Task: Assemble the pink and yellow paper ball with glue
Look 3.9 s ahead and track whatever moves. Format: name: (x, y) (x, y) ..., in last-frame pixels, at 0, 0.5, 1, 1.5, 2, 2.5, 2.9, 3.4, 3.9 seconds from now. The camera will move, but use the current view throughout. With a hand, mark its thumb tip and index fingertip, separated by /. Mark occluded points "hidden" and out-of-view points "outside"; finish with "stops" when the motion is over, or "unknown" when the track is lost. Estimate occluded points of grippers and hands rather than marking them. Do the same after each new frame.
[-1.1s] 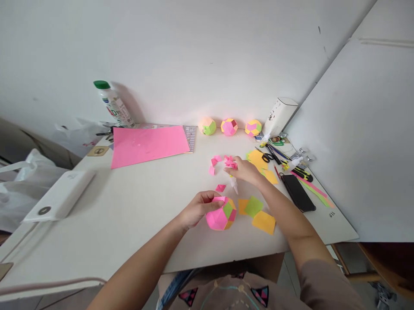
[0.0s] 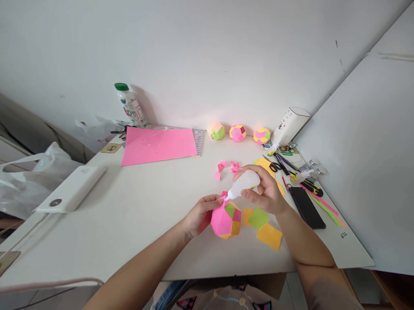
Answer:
white glue squeeze bottle: (245, 183) (246, 186) (246, 187) (245, 190) (245, 193) (245, 190) (246, 188) (248, 193) (246, 192)
right hand: (242, 192)/(242, 173) (240, 197)/(245, 181) (240, 200)/(247, 182) (239, 205)/(247, 184) (238, 207)/(245, 187) (238, 204)/(247, 186) (239, 202)/(248, 184) (239, 206)/(241, 187) (236, 205)/(239, 187)

